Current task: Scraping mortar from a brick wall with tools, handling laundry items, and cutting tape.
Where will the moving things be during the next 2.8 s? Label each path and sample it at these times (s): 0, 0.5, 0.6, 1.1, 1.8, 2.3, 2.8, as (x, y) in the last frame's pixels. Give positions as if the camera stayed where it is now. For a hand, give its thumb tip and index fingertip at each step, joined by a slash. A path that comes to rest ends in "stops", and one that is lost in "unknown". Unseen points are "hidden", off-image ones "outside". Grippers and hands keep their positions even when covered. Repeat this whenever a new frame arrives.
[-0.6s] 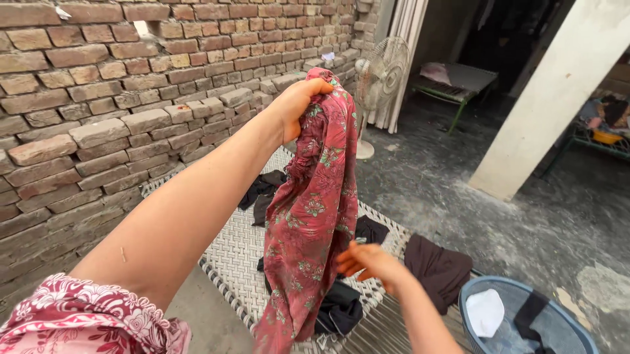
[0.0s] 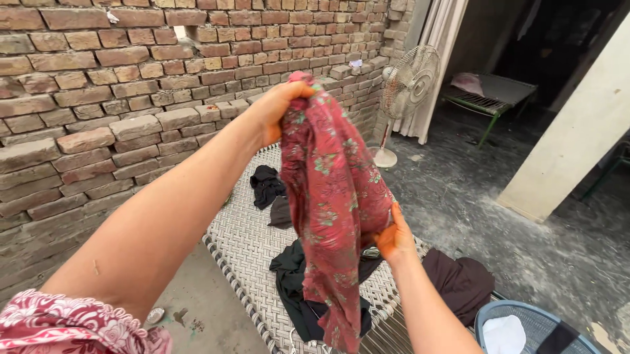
red floral garment: (333, 202) (315, 222) (315, 218) (326, 196) (316, 206) (324, 195) (348, 191)
left hand: (313, 90)/(318, 93) (266, 111)/(269, 114) (267, 107)/(267, 109) (276, 104)/(276, 89) (291, 108)/(300, 108) (306, 54)/(312, 59) (400, 56)/(394, 55)
right hand: (398, 204)/(386, 198) (405, 205)/(407, 194) (405, 201)/(409, 186) (412, 197)/(418, 174) (410, 202)/(410, 196) (367, 209)/(368, 199) (320, 228)/(319, 213)

